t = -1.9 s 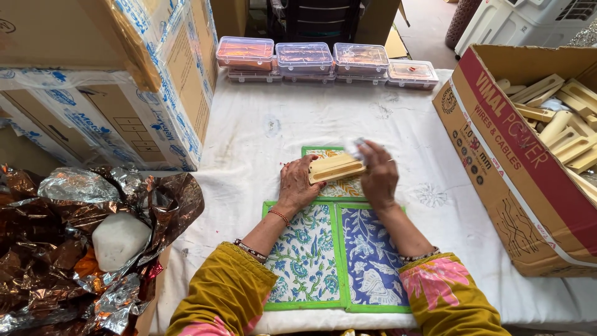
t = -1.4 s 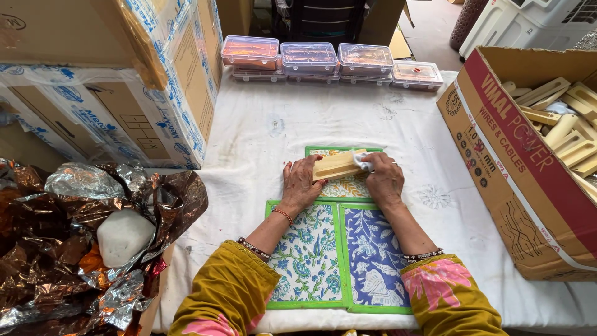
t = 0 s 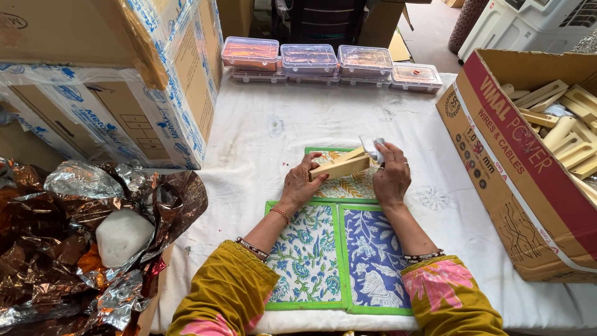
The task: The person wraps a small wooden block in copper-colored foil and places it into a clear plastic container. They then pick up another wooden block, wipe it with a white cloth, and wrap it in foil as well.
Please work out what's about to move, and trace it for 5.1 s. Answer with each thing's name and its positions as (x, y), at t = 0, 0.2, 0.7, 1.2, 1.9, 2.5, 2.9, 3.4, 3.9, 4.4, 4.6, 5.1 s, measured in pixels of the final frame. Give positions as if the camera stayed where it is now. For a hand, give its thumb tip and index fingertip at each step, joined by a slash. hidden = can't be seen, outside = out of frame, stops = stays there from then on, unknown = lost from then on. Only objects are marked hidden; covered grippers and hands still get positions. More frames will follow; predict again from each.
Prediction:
pale wooden block: (340, 165) (349, 159) (340, 169) (338, 164) (337, 165) (333, 168) (339, 165) (330, 174) (332, 170) (341, 172) (332, 168) (330, 175)
white cloth: (373, 149) (321, 171) (371, 149) (369, 154) (360, 152) (352, 153) (367, 152) (338, 162) (389, 155) stops
left hand: (327, 174)/(321, 154) (331, 186)/(322, 166) (322, 170)/(317, 171) (329, 180)/(322, 164) (329, 173)/(324, 163) (327, 173)/(321, 167) (334, 184)/(323, 161) (334, 182)/(325, 167) (331, 183)/(321, 159) (321, 169)/(324, 167) (314, 158)/(315, 153) (323, 185)/(322, 165)
right hand: (386, 165)/(377, 147) (344, 174)/(332, 160) (377, 161)/(371, 147) (380, 168)/(368, 151) (375, 163)/(365, 146) (372, 164)/(359, 149) (384, 168)/(376, 148) (355, 168)/(346, 160) (347, 172)/(351, 155) (367, 157)/(372, 151) (347, 173)/(348, 166) (334, 186)/(339, 159)

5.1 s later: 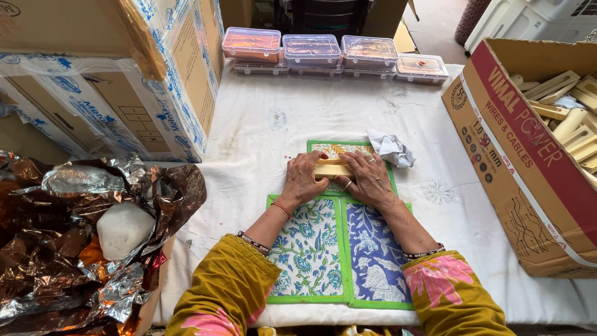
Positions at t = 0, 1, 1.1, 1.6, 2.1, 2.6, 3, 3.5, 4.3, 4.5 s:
pale wooden block: (332, 169) (340, 163) (339, 162) (335, 163) (339, 166) (347, 168) (332, 168) (344, 163) (337, 166) (336, 164)
white cloth: (392, 148) (392, 148) (392, 148) (392, 148) (392, 148) (386, 142) (349, 147) (386, 146) (390, 153) (390, 153)
left hand: (325, 180)/(325, 159) (315, 174)/(324, 137) (316, 174)/(324, 137) (331, 172)/(329, 148) (334, 176)/(331, 146) (334, 179)/(328, 158) stops
right hand: (336, 180)/(341, 153) (357, 161)/(360, 151) (356, 163)/(360, 153) (343, 175)/(345, 156) (353, 160)/(351, 146) (378, 153)/(381, 142) (353, 159)/(354, 156) (388, 157)/(392, 157) (348, 170)/(351, 152) (351, 170)/(351, 157)

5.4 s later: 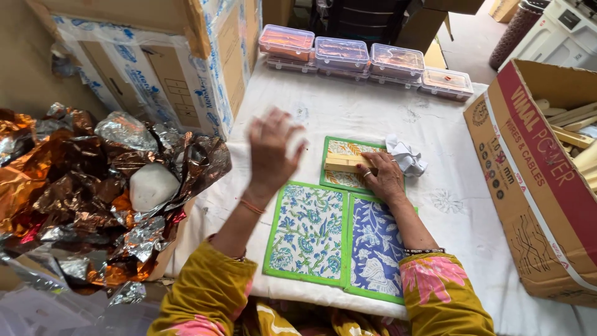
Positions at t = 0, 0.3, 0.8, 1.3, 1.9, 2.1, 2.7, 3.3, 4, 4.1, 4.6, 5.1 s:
pale wooden block: (345, 162) (344, 164) (343, 163) (343, 163) (342, 165) (343, 164) (344, 164) (344, 164) (351, 161) (366, 155) (403, 156) (398, 151)
copper and silver foil sheet: hidden hidden hidden hidden (112, 117) (112, 108) (128, 123) (113, 121) (245, 90) (334, 106) (347, 138) (354, 126)
left hand: (305, 143)/(301, 128) (144, 98)/(119, 88) (120, 149)/(119, 134) (114, 143)/(78, 111) (105, 113)/(105, 114) (98, 105)/(96, 100) (130, 123)/(118, 116) (99, 120)/(99, 111) (302, 102)/(305, 90) (338, 122)/(342, 114) (318, 133)/(315, 130) (323, 146)/(319, 124)
right hand: (359, 166)/(364, 154) (358, 167)/(364, 156) (358, 167)/(363, 156) (357, 168)/(363, 157) (357, 168)/(363, 157) (357, 168)/(363, 157) (358, 168)/(364, 156) (358, 168)/(364, 156) (361, 170)/(370, 155) (375, 166)/(388, 154) (399, 162)/(415, 156) (400, 161)/(415, 155)

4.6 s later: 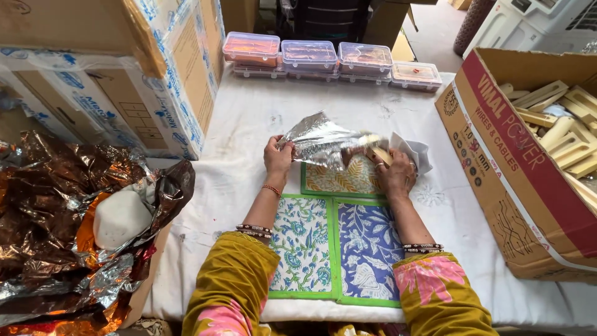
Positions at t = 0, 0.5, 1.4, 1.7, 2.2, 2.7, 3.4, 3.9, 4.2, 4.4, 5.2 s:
pale wooden block: (379, 152) (374, 148) (395, 129) (341, 155) (388, 147) (390, 138) (383, 149) (344, 152) (351, 157) (337, 168) (342, 169)
copper and silver foil sheet: (322, 140) (327, 127) (331, 138) (351, 142) (346, 158) (337, 151) (347, 154) (346, 136) (345, 137) (345, 140) (342, 141)
left hand: (292, 138)/(289, 136) (298, 151)/(291, 130) (329, 168)/(329, 169) (353, 196)/(346, 192) (337, 172)/(333, 175) (335, 176)/(325, 175) (335, 182)/(335, 177) (336, 177)/(315, 134) (338, 179)/(319, 137) (329, 164)/(324, 142) (325, 178)/(327, 172)
right hand: (376, 158)/(391, 151) (377, 158)/(391, 150) (393, 141)/(410, 137) (346, 166)/(359, 154) (386, 156)/(401, 156) (386, 148)/(403, 146) (381, 159)/(398, 153) (350, 164)/(360, 150) (358, 166)/(368, 153) (344, 177)/(349, 163) (340, 183)/(344, 163)

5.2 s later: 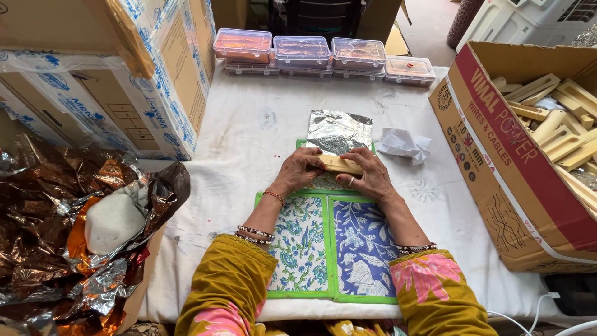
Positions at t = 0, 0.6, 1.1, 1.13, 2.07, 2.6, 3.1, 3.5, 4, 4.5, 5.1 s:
copper and silver foil sheet: (340, 137) (337, 145) (338, 146) (338, 146) (339, 147) (342, 151) (341, 151) (342, 152) (340, 155) (337, 158) (339, 161)
left hand: (323, 174)/(324, 168) (321, 161)/(320, 159) (334, 165)/(330, 155) (332, 169)/(331, 157) (325, 172)/(324, 159) (324, 162)/(319, 155) (324, 174)/(327, 159) (323, 165)/(319, 159) (327, 171)/(324, 159) (324, 166)/(323, 160) (324, 173)/(325, 161)
right hand: (338, 179)/(342, 159) (356, 164)/(357, 159) (358, 162)/(359, 161) (358, 163)/(359, 160) (359, 165)/(358, 161) (360, 159)/(363, 164) (358, 167)/(362, 159) (360, 163)/(359, 160) (363, 159)/(361, 159) (358, 164)/(361, 161) (364, 159)/(367, 151)

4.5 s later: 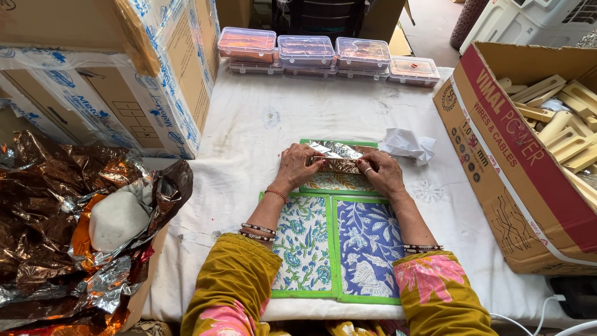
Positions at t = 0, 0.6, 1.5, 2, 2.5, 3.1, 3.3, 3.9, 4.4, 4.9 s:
pale wooden block: (339, 165) (340, 164) (340, 167) (338, 167) (338, 166) (339, 166) (339, 163) (337, 162) (338, 161) (339, 149)
left hand: (324, 165)/(324, 159) (324, 173)/(325, 160) (326, 168)/(324, 159) (321, 163)/(319, 159) (323, 172)/(326, 157) (323, 160)/(323, 156) (326, 168)/(325, 156) (323, 163)/(323, 151) (319, 166)/(323, 155) (321, 162)/(322, 144)
right hand: (359, 163)/(362, 160) (365, 158)/(368, 150) (365, 159)/(363, 154) (357, 161)/(359, 162) (354, 170)/(360, 159) (362, 156)/(363, 160) (362, 167)/(362, 155) (358, 160)/(357, 157) (355, 170)/(354, 156) (360, 166)/(357, 152)

